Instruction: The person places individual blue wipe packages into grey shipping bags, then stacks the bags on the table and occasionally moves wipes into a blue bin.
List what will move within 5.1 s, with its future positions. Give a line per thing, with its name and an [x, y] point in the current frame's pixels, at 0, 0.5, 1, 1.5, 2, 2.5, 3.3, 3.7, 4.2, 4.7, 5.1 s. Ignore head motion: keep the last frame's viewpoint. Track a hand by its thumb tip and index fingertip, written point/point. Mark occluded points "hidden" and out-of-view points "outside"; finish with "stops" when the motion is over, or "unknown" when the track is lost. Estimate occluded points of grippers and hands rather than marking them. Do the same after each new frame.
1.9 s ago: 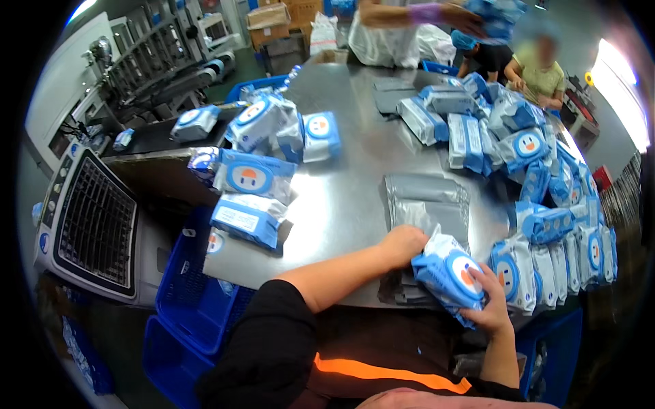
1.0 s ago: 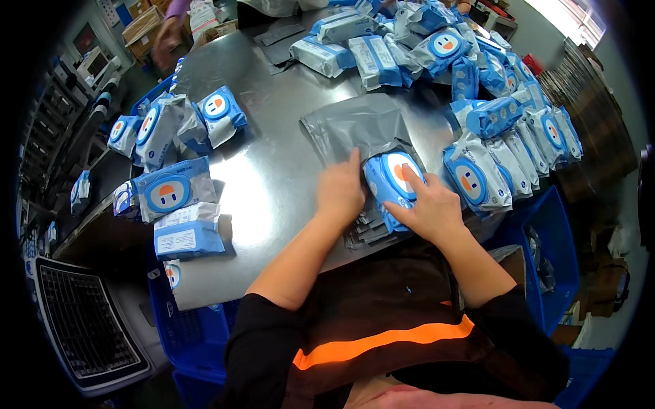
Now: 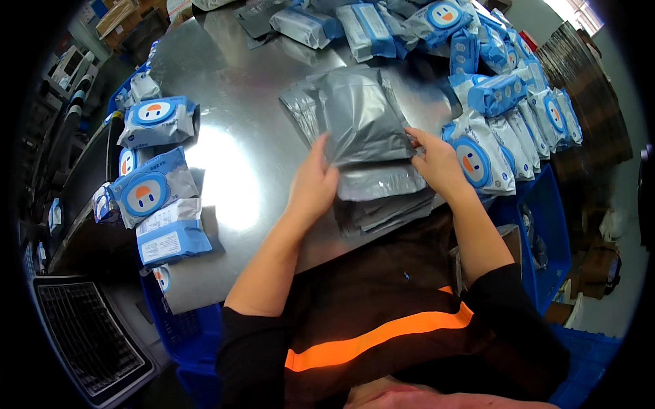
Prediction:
grey shipping bag: [363, 128] [363, 137] [360, 143] [360, 131] [355, 122] [448, 184] hidden hidden hidden hidden hidden
blue wipe package: hidden hidden hidden hidden hidden hidden [158, 181] [156, 178] [234, 158] [409, 137] [418, 178]
left hand: [331, 167]/[321, 132] [327, 179]/[321, 148] [306, 182]/[305, 152] [329, 178]/[340, 155] [326, 151]/[323, 127] [322, 148]/[316, 128] [369, 172]/[366, 151] [377, 170]/[378, 152] [372, 173]/[370, 153] [361, 171]/[362, 161] [353, 140]/[349, 140]
right hand: [416, 155]/[410, 128] [345, 217]/[349, 210] [490, 273]/[493, 263] [402, 173]/[398, 169] [381, 129]/[388, 121] [480, 188]/[471, 155] [292, 180]/[276, 150] [191, 190]/[172, 145] [241, 202]/[237, 136] [424, 148]/[415, 116] [436, 207]/[421, 176]

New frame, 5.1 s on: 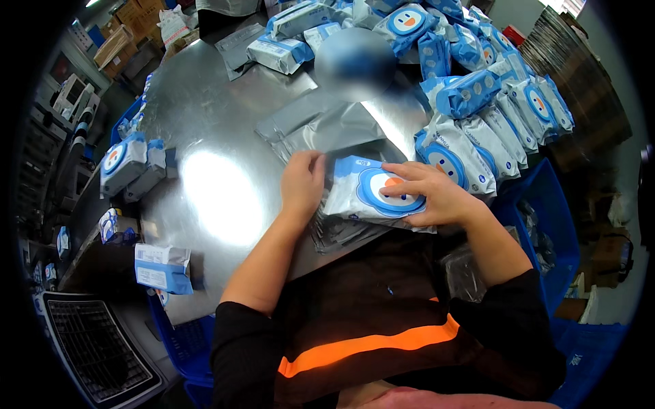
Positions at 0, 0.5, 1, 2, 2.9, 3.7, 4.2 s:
blue wipe package: [377, 191] [376, 174] [373, 161] hidden hidden hidden hidden
grey shipping bag: [330, 138] [337, 124] [323, 125] [306, 131] [314, 156] [313, 164] [314, 169]
left hand: [324, 159]/[321, 159] [339, 160]/[326, 136] [356, 174]/[334, 135] [305, 190]/[283, 159] [309, 200]/[290, 170] [297, 204]/[279, 174] [297, 212]/[284, 183]
right hand: [408, 218]/[388, 188] [384, 179]/[386, 148] [387, 147]/[387, 123] [356, 139]/[360, 129] [328, 236]/[330, 232] [327, 226]/[325, 214] [314, 250]/[312, 242]

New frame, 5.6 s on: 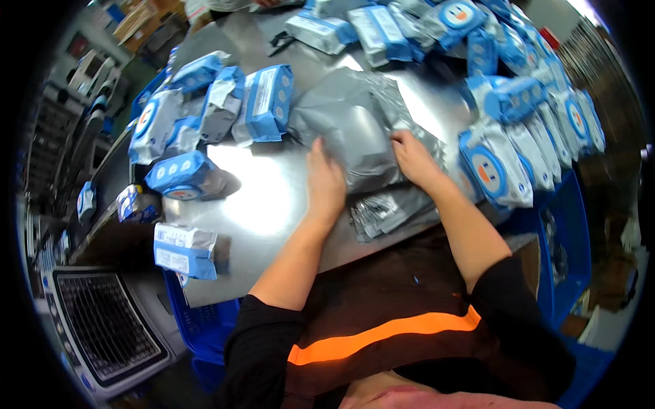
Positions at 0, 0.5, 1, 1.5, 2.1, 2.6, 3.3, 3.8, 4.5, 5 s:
grey shipping bag: [350, 133] [406, 170] hidden hidden hidden hidden hidden hidden hidden hidden
blue wipe package: [185, 251] [185, 251] [185, 251] [185, 251] [185, 251] [142, 280] hidden hidden hidden hidden
blue wipe package: [186, 176] [186, 176] [186, 176] [186, 176] [200, 233] [169, 338] hidden hidden hidden hidden
blue wipe package: [264, 104] [264, 104] [264, 104] [274, 120] [266, 200] [208, 317] hidden hidden hidden hidden
blue wipe package: [221, 104] [221, 104] [221, 104] [219, 106] [219, 179] hidden hidden hidden hidden hidden
blue wipe package: [200, 72] [200, 72] [200, 72] [200, 72] [191, 121] [171, 246] hidden hidden hidden hidden
blue wipe package: [155, 126] [155, 126] [155, 126] [155, 126] [148, 186] [135, 247] [135, 247] [193, 238] hidden hidden
blue wipe package: hidden hidden [79, 203] [79, 203] [79, 203] [79, 203] [79, 203] [194, 199] hidden hidden
blue wipe package: hidden hidden hidden hidden hidden [156, 140] [156, 140] [217, 127] hidden hidden
blue wipe package: hidden hidden hidden hidden hidden hidden [100, 174] [184, 146] [191, 302] hidden
left hand: [332, 161]/[319, 138] [322, 151]/[309, 130] [361, 157]/[356, 130] [210, 70]/[191, 44] [242, 140]/[244, 108] [198, 261]/[205, 251] [139, 124]/[124, 101] [198, 118]/[199, 123] [163, 322]/[166, 310] [193, 265]/[189, 254]
right hand: [395, 139]/[394, 136] [444, 168]/[424, 150] [531, 196]/[538, 178] [280, 132]/[277, 84] [289, 198]/[259, 153] [238, 328]/[191, 301] [289, 222]/[275, 207] [242, 228]/[218, 186] [177, 283]/[175, 259] [316, 222]/[307, 204]

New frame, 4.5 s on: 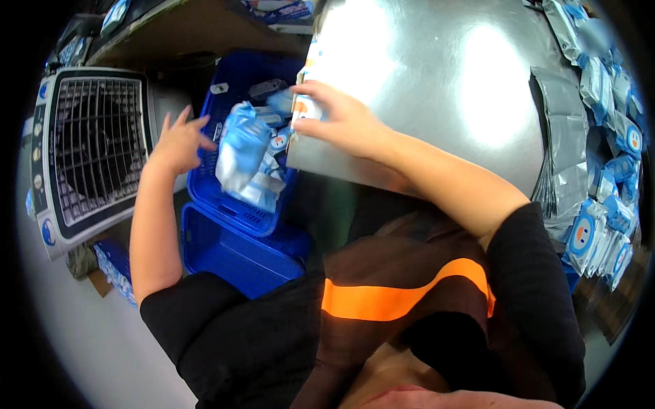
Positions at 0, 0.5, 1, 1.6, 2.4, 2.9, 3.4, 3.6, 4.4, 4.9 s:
blue wipe package: hidden outside outside outside [454, 129] [584, 215] [539, 212] [545, 208] [549, 195] [568, 173]
grey shipping bag: [563, 143] [563, 143] [563, 143] [563, 143] [563, 143] [565, 155] [569, 157] [574, 153] [572, 147] [570, 135]
left hand: [202, 162]/[214, 146] [329, 112]/[327, 95] [546, 150]/[552, 117] outside [486, 98]/[478, 86] [558, 191]/[563, 184] [571, 172]/[571, 167] [569, 172]/[572, 169] [548, 177]/[564, 152] [543, 170]/[562, 141]
right hand: [298, 125]/[302, 89] [522, 182]/[525, 162] [551, 195]/[574, 189] [570, 214]/[581, 200] [500, 165]/[512, 111] [594, 247]/[601, 216] [557, 251]/[573, 233] [558, 240]/[577, 222] [559, 208]/[583, 192] [569, 187]/[588, 163]

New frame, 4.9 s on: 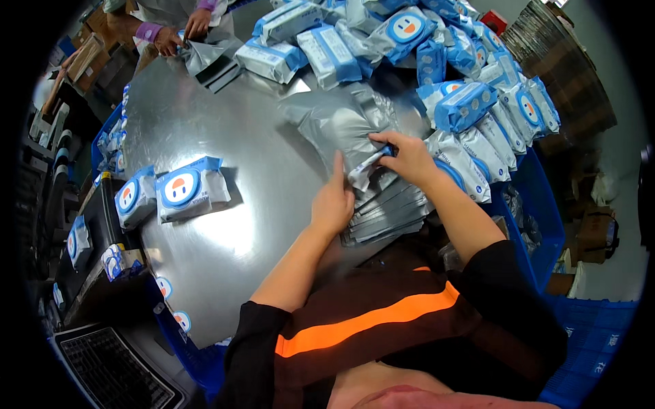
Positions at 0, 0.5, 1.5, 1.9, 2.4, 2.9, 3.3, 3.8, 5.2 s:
grey shipping bag: [343, 133] [346, 146] [359, 149] [350, 146] [347, 159] [339, 158] [336, 168] [343, 148] hidden
blue wipe package: [191, 189] [191, 189] [191, 189] [191, 189] [191, 189] [191, 189] [191, 189] [191, 189] [372, 220]
left hand: [346, 193]/[334, 154] [350, 213]/[339, 176] [354, 225]/[339, 184] [344, 205]/[328, 171] [324, 199]/[308, 173] [318, 202]/[304, 175] [302, 208]/[304, 177] [311, 178]/[313, 158] [349, 248]/[394, 200]
right hand: [383, 171]/[376, 131] [387, 149]/[398, 108] [338, 42]/[354, 24] [375, 207]/[365, 199] [376, 199]/[368, 189] [384, 234]/[384, 229] [478, 249]/[479, 236] [377, 159]/[378, 167] [406, 235]/[411, 160]

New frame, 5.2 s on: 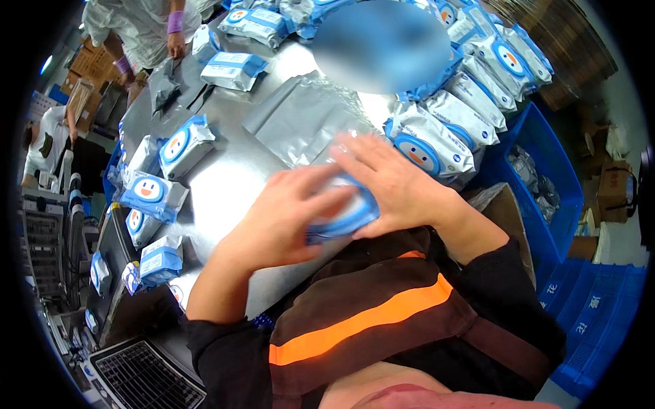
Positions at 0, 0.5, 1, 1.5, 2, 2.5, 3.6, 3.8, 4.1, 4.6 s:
blue wipe package: [343, 208] [400, 130] [380, 181] [383, 193] [373, 182] [373, 189] [361, 217] [371, 238] hidden hidden
grey shipping bag: [307, 123] [307, 123] [316, 135] [327, 143] [317, 138] [318, 134] [321, 136] [329, 162] [326, 143] [321, 151]
left hand: [310, 239]/[342, 186] [369, 195]/[359, 154] [336, 187]/[334, 182] [331, 180]/[330, 178] [329, 173]/[327, 169] [329, 169]/[328, 164] [322, 215]/[310, 183] [331, 251]/[329, 215] [318, 210]/[300, 176] [314, 199]/[299, 174]
right hand: [368, 220]/[353, 142] [418, 135]/[404, 114] [408, 200]/[391, 155] [412, 215]/[392, 181] [401, 206]/[382, 164] [375, 203]/[372, 166] [377, 198]/[378, 193] [392, 226]/[391, 222] [401, 192]/[401, 184] [335, 205]/[337, 195]

